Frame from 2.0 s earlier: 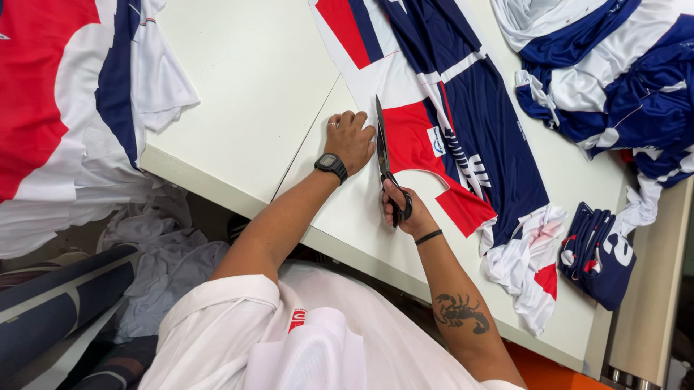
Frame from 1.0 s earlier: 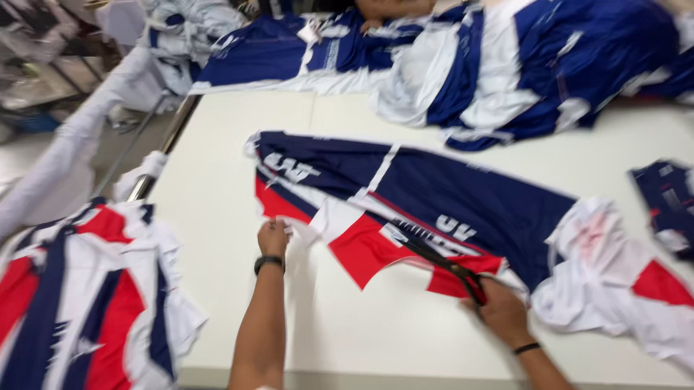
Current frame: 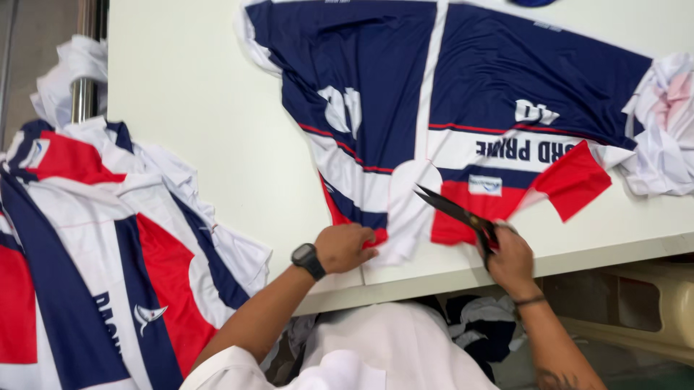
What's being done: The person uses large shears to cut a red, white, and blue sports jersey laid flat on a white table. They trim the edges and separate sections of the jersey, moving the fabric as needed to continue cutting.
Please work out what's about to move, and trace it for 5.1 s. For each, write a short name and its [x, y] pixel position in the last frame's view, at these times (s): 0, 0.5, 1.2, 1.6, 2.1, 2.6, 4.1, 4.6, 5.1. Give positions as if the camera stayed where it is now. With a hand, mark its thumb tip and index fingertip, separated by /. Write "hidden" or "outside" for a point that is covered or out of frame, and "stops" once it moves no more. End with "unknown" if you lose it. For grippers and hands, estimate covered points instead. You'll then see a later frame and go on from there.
large black shears: [474, 222] [593, 261] [641, 154] [674, 82] [538, 106] [533, 126] [581, 259] [493, 262] [471, 237]
red, white and navy jersey fabric with large 40: [390, 125] [378, 137] outside [328, 92] [351, 125] [359, 137] [313, 160] stops
left hand: [365, 236]/[361, 227] [272, 173]/[275, 166] [195, 14]/outside [241, 184]/[229, 176] [472, 214]/[465, 198] [461, 189]/[459, 188] [532, 180]/[529, 147] [435, 196]/[429, 178] [435, 201]/[428, 187]
right hand: [480, 238]/[492, 228] [569, 324]/[577, 305] [633, 66]/[648, 62] [619, 112]/[641, 107] [540, 137]/[563, 118] [540, 156]/[563, 141] [565, 314]/[550, 303] [501, 291]/[503, 304] [478, 262]/[482, 280]

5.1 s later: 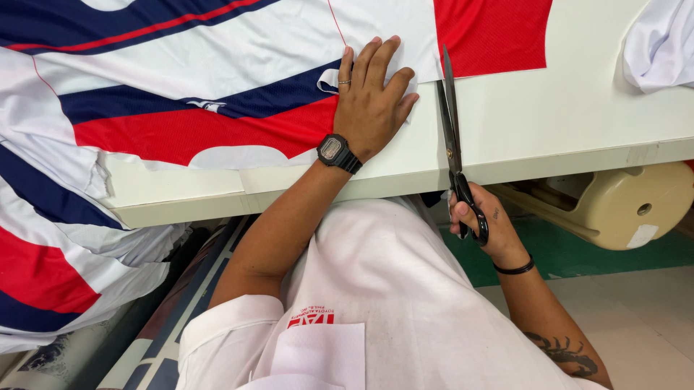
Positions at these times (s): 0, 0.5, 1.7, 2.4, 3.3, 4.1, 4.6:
large black shears: [453, 160] [451, 158] [446, 136] [445, 136] [445, 128] [446, 94] [446, 88]
right hand: [459, 205]/[452, 208] [457, 200]/[450, 205] [447, 174]/[445, 191] [448, 175]/[443, 190] [447, 166]/[446, 187] [449, 130]/[449, 153] [445, 129]/[450, 150]

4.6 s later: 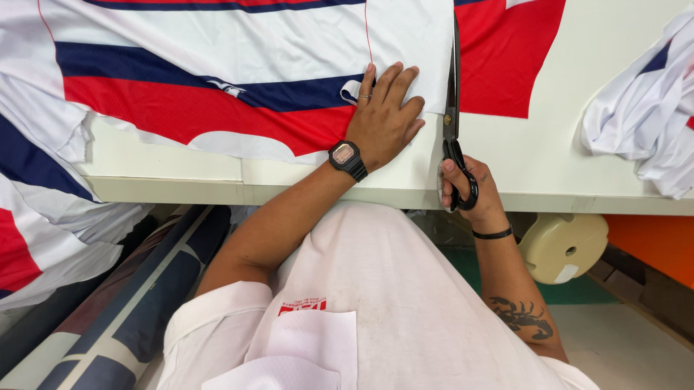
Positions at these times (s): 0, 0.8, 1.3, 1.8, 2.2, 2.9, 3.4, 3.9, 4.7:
large black shears: [451, 125] [456, 86] [464, 75] [485, 59] [496, 32] [507, 2] outside outside outside
red, white and navy jersey fabric with large 40: [233, 54] [227, 52] [222, 57] [233, 61] [260, 72] [280, 80] [291, 80] [298, 73] [298, 65]
left hand: [421, 124]/[418, 108] [411, 67]/[404, 67] [386, 61]/[378, 64] [390, 73]/[383, 72] [387, 63]/[380, 65] [370, 60]/[365, 66] [367, 67]/[363, 74] [363, 59]/[360, 65] [366, 60]/[363, 64]
right hand: [446, 161]/[444, 180] [460, 115]/[459, 140] [466, 113]/[477, 133] [510, 88]/[510, 106] [516, 63]/[530, 83] [538, 28]/[557, 45] [533, 7]/[555, 23] outside outside

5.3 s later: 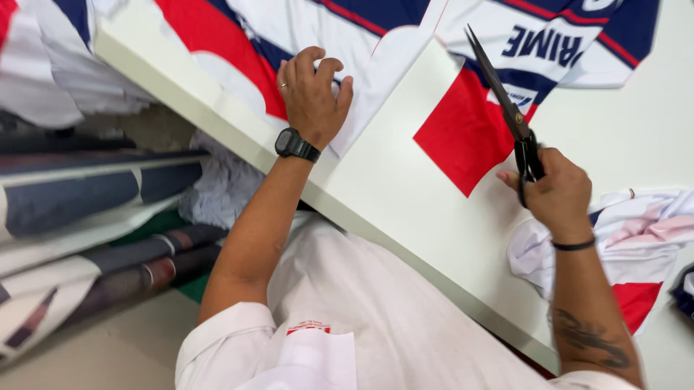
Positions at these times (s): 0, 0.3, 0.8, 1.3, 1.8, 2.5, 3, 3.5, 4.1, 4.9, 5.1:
large black shears: [517, 121] [435, 140] [400, 160] [361, 226] [323, 183] [324, 140] [324, 136] [322, 133] [328, 119] [331, 122] [338, 107]
red, white and navy jersey fabric with large 40: [298, 32] outside outside outside outside stops
left hand: [350, 79]/[341, 66] [345, 86]/[346, 41] outside outside [295, 139]/[312, 103] [298, 136]/[312, 98] [300, 134]/[312, 97] stops
right hand: [497, 165]/[527, 154] [423, 175]/[464, 163] [370, 192]/[411, 195] [317, 244]/[348, 250] [300, 219]/[299, 225] [303, 168]/[302, 187] [300, 161]/[299, 185] [302, 161]/[298, 179] [312, 146]/[306, 170] [308, 148]/[309, 174] [325, 137]/[315, 156]

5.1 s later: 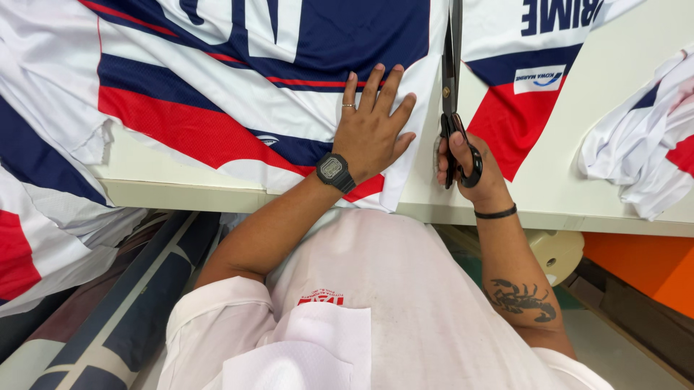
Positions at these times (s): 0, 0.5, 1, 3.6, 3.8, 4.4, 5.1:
large black shears: [450, 95] [450, 80] [447, 72] outside outside outside outside
left hand: [411, 137]/[411, 96] [410, 137]/[409, 96] [408, 136]/[406, 95] outside unknown
right hand: [457, 132]/[440, 151] [455, 113]/[443, 134] [454, 105]/[442, 128] outside/[444, 7] outside outside outside

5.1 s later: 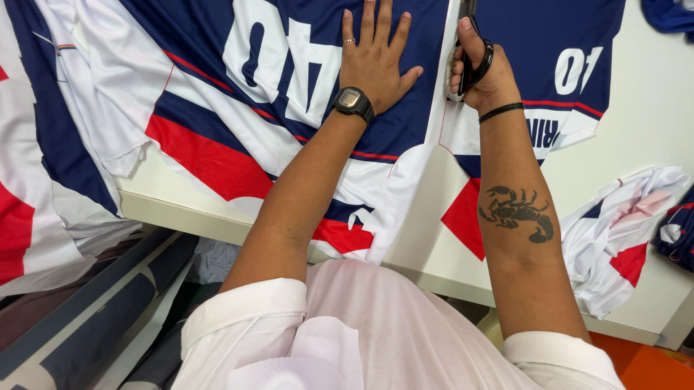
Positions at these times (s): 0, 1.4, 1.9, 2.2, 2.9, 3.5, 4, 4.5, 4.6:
large black shears: [468, 30] outside outside outside [512, 202] [607, 308] [535, 334] outside outside
red, white and navy jersey fabric with large 40: [293, 87] [293, 87] [293, 87] [293, 87] [307, 50] [421, 252] stops
navy and red jersey panel with PRIME lettering: hidden hidden hidden hidden [539, 129] [544, 305] [533, 296] [574, 330] [598, 303]
left hand: [418, 69]/[405, 14] [420, 68]/[408, 9] [420, 67]/[408, 7] [421, 63]/[408, 4] [376, 93]/[360, 31] [476, 304]/[481, 287] [482, 282]/[493, 271] [489, 235]/[507, 228] [553, 163]/[551, 166]
right hand: [467, 16]/[459, 54] outside outside outside [489, 235]/[508, 224] [593, 308]/[613, 321] [514, 346]/[523, 358] outside [663, 386]/outside

